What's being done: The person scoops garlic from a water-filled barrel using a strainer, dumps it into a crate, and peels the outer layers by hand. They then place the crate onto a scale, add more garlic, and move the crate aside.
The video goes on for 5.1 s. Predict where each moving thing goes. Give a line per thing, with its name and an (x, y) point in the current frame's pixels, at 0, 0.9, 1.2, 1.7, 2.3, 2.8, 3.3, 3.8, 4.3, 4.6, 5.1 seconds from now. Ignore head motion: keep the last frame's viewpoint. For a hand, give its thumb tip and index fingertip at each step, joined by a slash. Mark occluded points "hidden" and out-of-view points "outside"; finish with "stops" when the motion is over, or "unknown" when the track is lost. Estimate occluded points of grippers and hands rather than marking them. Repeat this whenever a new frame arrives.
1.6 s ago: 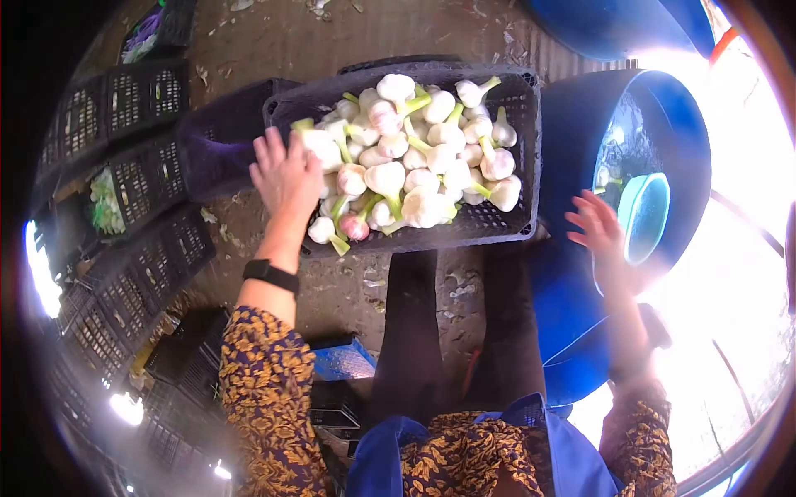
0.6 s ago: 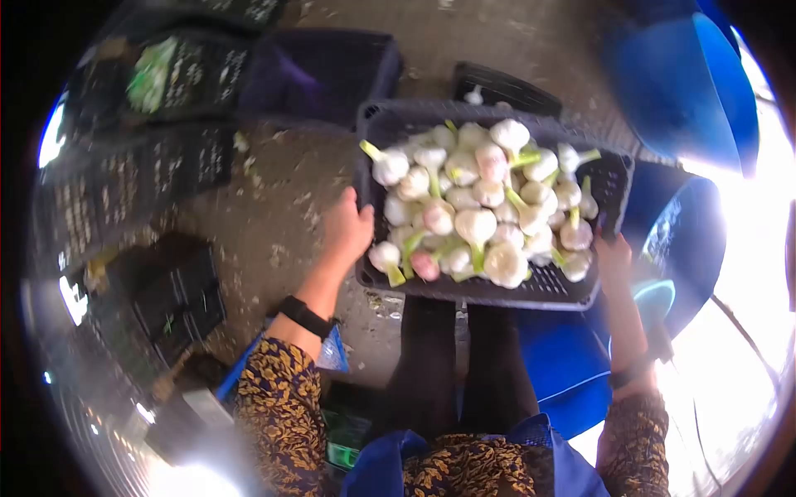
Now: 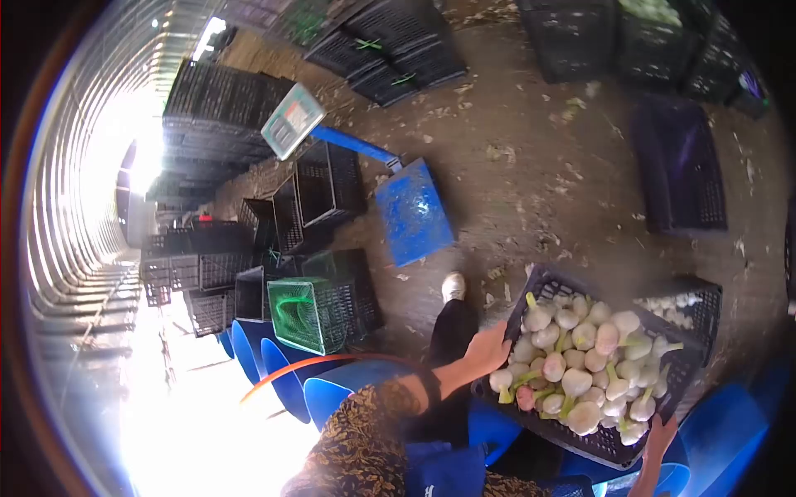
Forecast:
dark plastic crate of garlic: (591, 367) (378, 203) (383, 205) stops
large white garlic bulb: hidden hidden hidden hidden hidden hidden hidden hidden (628, 447) (604, 493) (610, 466)
white garlic bulb: hidden hidden hidden hidden hidden hidden hidden hidden hidden outside (608, 463)
left hand: (510, 342)/(502, 331) (337, 232)/(335, 231) (342, 228)/(341, 227) (334, 316)/(338, 319) (356, 307)/(363, 304) (513, 358)/(519, 349) (623, 494)/(626, 489) (643, 467)/(648, 442) (646, 470)/(644, 456) outside/(635, 488) (608, 461)/(611, 442)
right hand: (655, 418)/(661, 406) (427, 174)/(433, 171) (432, 173)/(443, 166) (423, 278)/(441, 266) (500, 434)/(509, 430) outside (617, 493)/(616, 494) (640, 475)/(625, 476) (644, 481)/(638, 466) outside (617, 486)/(625, 473)

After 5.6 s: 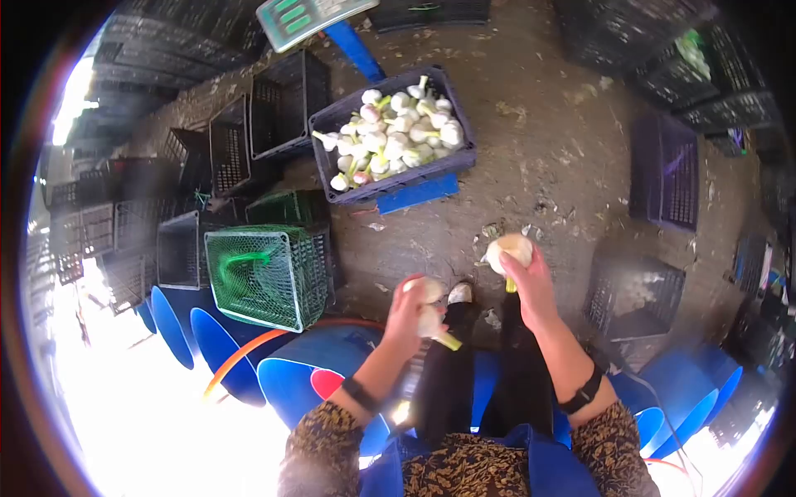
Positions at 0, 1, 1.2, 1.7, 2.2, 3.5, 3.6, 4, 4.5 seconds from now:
large white garlic bulb: (510, 253) (338, 122) stops
white garlic bulb: (425, 291) (402, 294) (415, 268) (460, 158) (433, 88) stops
garlic bulb with long green stem: (430, 324) (418, 322) (430, 305) (432, 303) (432, 295) (334, 156) stops
left hand: (421, 285)/(424, 278) (365, 272)/(375, 270) (370, 241)/(386, 240) (392, 240)/(408, 241) (393, 238)/(402, 237) (316, 360)/(321, 360) (310, 353)/(316, 353) (319, 313)/(325, 311) (365, 326)/(364, 320)
right hand: (508, 253)/(517, 237) (352, 175)/(362, 166) (389, 255)/(382, 234) (429, 145)/(434, 130) (420, 158)/(427, 148) (558, 344)/(559, 350) (558, 381)/(555, 384) (509, 420)/(513, 426) (529, 428)/(526, 428)

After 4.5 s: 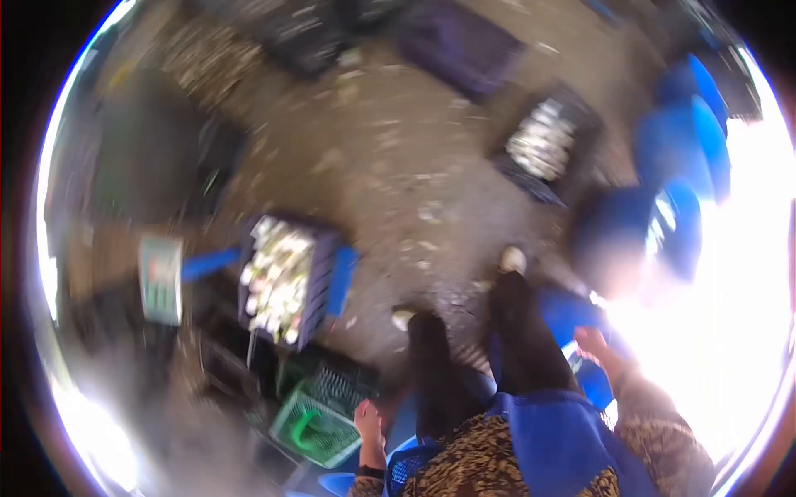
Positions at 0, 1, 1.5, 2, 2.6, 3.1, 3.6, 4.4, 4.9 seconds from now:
white garlic bulb with short stem: hidden (635, 238) (654, 237) (663, 238) (671, 239) (645, 259) (442, 367) (396, 366) (391, 354)
garlic bulb with curved green stem: hidden hidden hidden hidden (654, 212) (643, 232) (420, 344) (383, 359) (375, 348)
white garlic bulb with green stem: hidden hidden (683, 229) (659, 220) (656, 229) (652, 234) (460, 285) (306, 260) (306, 260)
small garlic bulb with green stem: hidden hidden hidden hidden hidden (662, 247) (477, 300) (314, 255) (371, 251)
left hand: (374, 402)/(373, 397) (633, 200)/(627, 200) (665, 229)/(649, 222) (666, 233)/(663, 237) (675, 233)/(665, 227) (657, 235)/(637, 226) (415, 350)/(426, 331) (374, 368)/(386, 352) (369, 353)/(378, 339)
right hand: (574, 337)/(574, 337) (636, 263)/(640, 260) (656, 236)/(655, 235) (664, 210)/(659, 222) (663, 216)/(657, 216) (657, 232)/(655, 219) (454, 291)/(443, 280) (297, 254)/(303, 250) (356, 249)/(365, 253)

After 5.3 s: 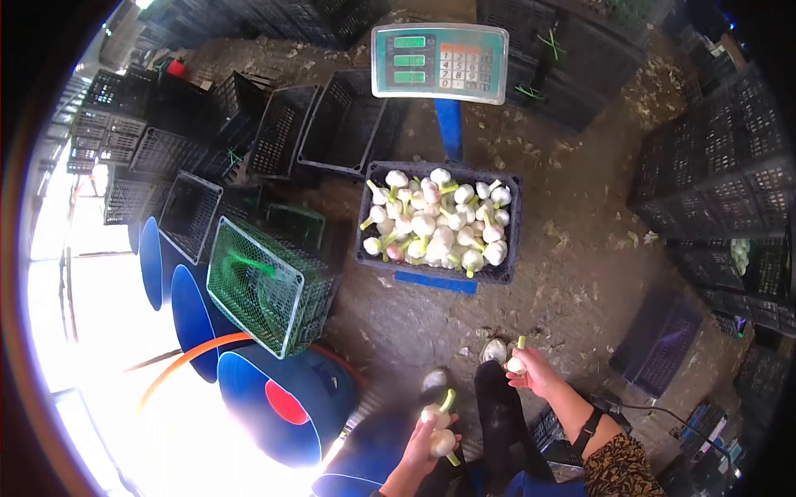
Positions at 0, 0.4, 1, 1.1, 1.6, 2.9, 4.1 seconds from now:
white garlic bulb with short stem: (442, 442) (466, 451) (482, 496) outside hidden hidden hidden
garlic bulb with curved green stem: (434, 416) (475, 421) (488, 482) outside hidden hidden hidden
small garlic bulb with green stem: (516, 364) (509, 431) hidden hidden hidden hidden hidden
left hand: (432, 418)/(439, 410) (474, 422)/(476, 416) (501, 472)/(501, 471) outside outside/(521, 496) (413, 354)/(418, 349) (479, 269)/(472, 274)
right hand: (516, 350)/(512, 356) (494, 427)/(486, 396) (512, 493)/(495, 484) outside outside (492, 250)/(494, 248) (565, 307)/(566, 295)

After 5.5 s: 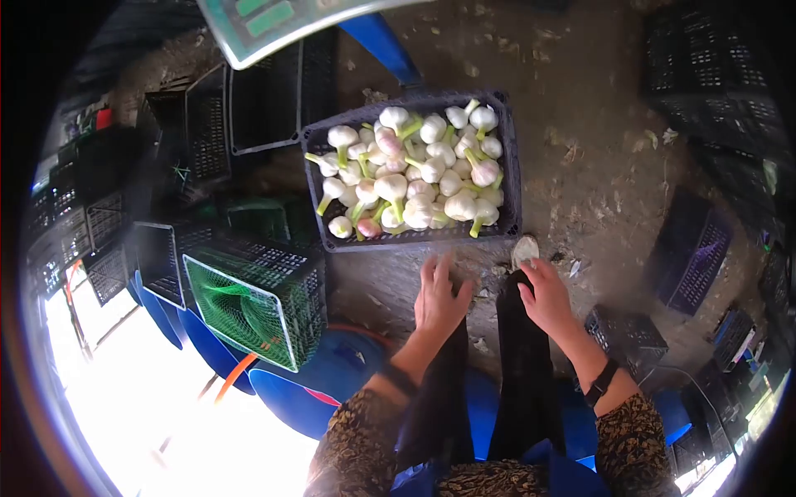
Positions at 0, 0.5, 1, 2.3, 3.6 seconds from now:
plump white garlic bulb: (460, 206) (460, 206) (460, 206) (460, 206) (422, 210)
left hand: (468, 283)/(447, 255) (352, 405)/(341, 388) (350, 429)/(340, 416) (371, 418)/(369, 411) (351, 223)/(333, 199)
right hand: (523, 287)/(526, 265) (553, 401)/(561, 389) (540, 420)/(540, 410) (538, 408)/(543, 397) (408, 223)/(421, 185)

